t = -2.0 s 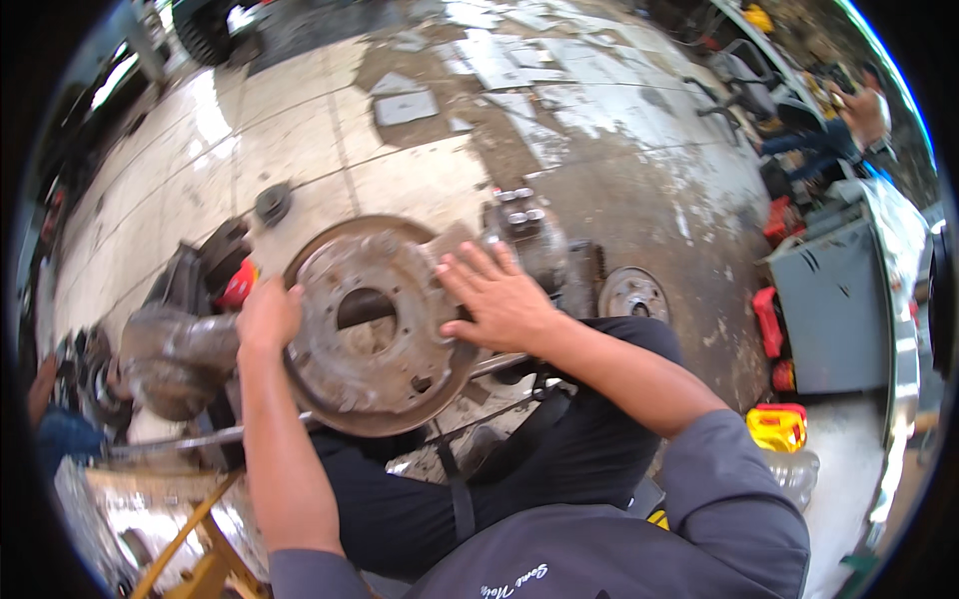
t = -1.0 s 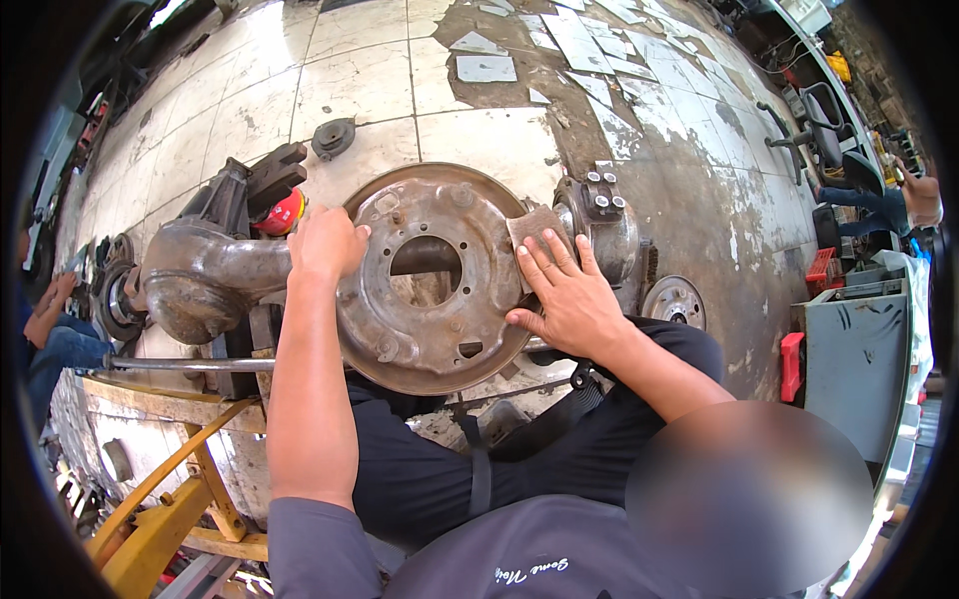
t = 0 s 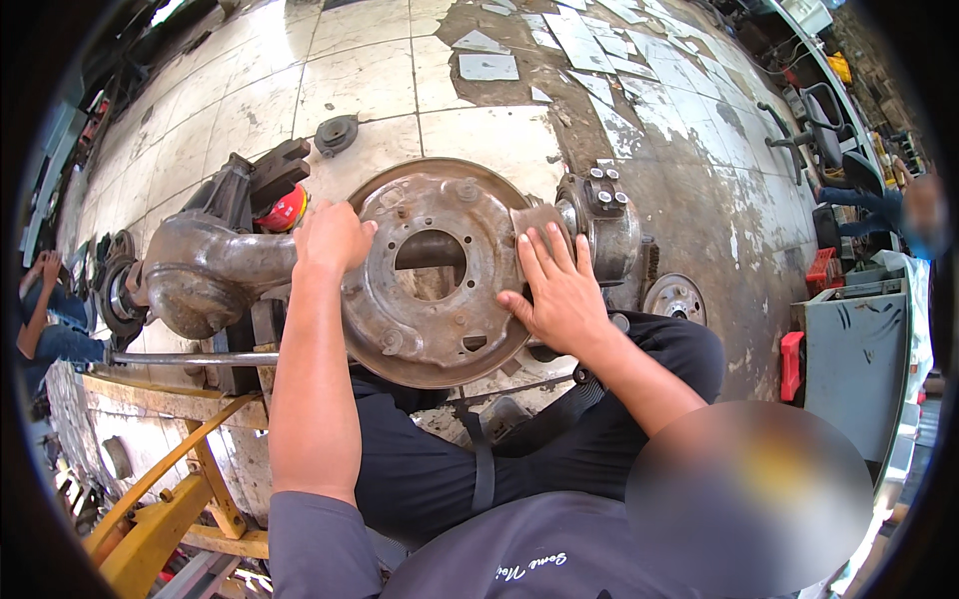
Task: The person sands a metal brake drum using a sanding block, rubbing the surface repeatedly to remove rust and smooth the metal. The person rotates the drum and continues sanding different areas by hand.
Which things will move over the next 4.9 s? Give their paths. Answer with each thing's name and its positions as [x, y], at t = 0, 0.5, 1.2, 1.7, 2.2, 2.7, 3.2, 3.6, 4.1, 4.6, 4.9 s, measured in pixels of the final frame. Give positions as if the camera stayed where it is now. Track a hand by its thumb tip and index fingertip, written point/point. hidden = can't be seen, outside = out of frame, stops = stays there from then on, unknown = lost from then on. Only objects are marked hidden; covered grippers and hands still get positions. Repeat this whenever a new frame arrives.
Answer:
folded sandpaper piece: [538, 229] [526, 202] [526, 201] [526, 200] [543, 225] [545, 234] [546, 237] [542, 230] [545, 236] stops
right hand: [501, 294]/[528, 236] [526, 282]/[521, 221] unknown

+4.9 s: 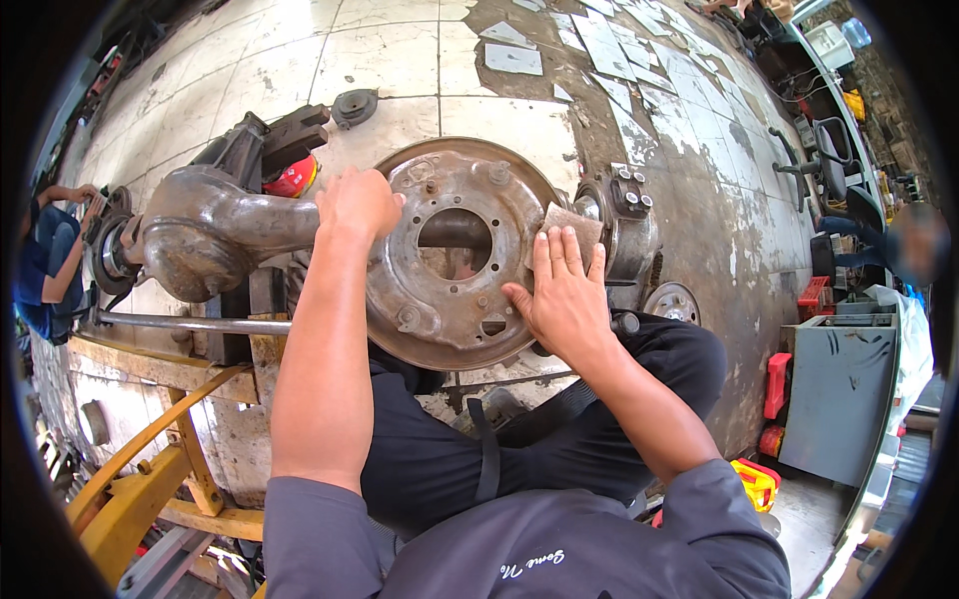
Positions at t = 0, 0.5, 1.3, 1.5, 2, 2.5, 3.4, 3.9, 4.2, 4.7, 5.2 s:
folded sandpaper piece: [571, 231] [573, 232] [573, 230] [573, 230] [571, 229] [569, 229] [567, 252] [559, 245] [559, 244] [573, 242] [568, 251]

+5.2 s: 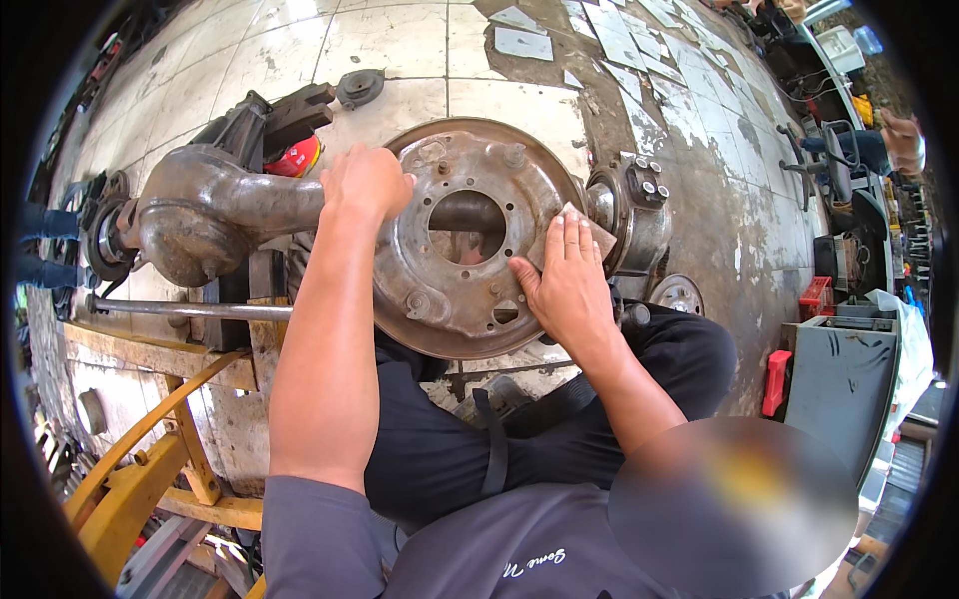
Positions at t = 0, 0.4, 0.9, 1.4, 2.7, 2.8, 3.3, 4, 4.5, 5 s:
folded sandpaper piece: [583, 238] [580, 231] [584, 230] [592, 228] [586, 237] [586, 231] [585, 224] [587, 218] [585, 219] [573, 254]
right hand: [515, 258]/[564, 214] [516, 258]/[567, 213] [516, 259]/[564, 214] [531, 247]/[572, 206] [526, 274]/[567, 223] [530, 270]/[569, 218] [536, 261]/[568, 213] [536, 258]/[569, 208] [535, 259]/[570, 209] [535, 296]/[566, 237]

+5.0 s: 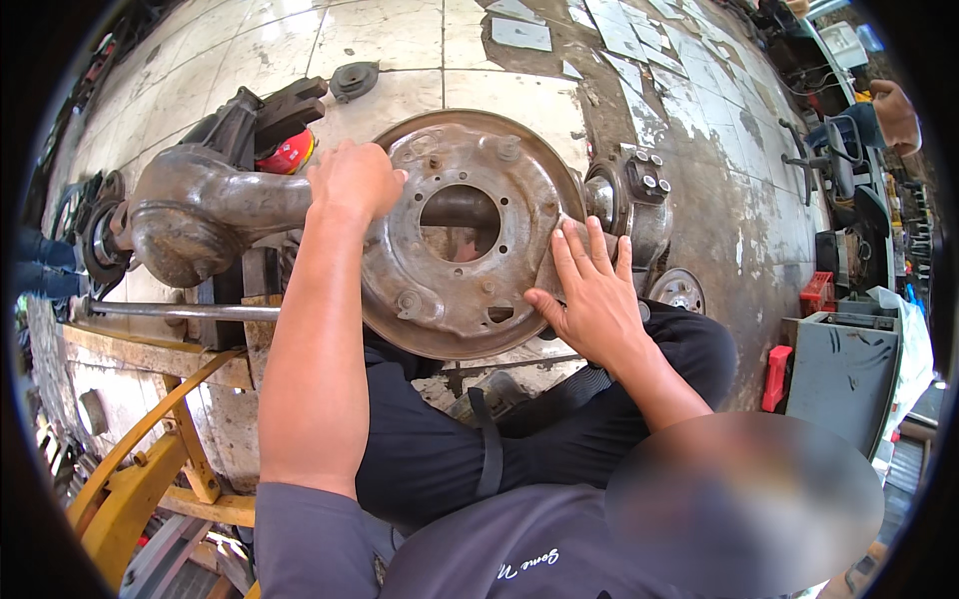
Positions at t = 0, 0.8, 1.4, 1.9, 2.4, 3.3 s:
folded sandpaper piece: [569, 250] [570, 253] [526, 235] [527, 233] [519, 226] [524, 219]
right hand: [531, 293]/[562, 233] [585, 302]/[573, 248] [556, 281]/[532, 228] [544, 279]/[534, 225] [535, 279]/[531, 225] [540, 254]/[529, 225]

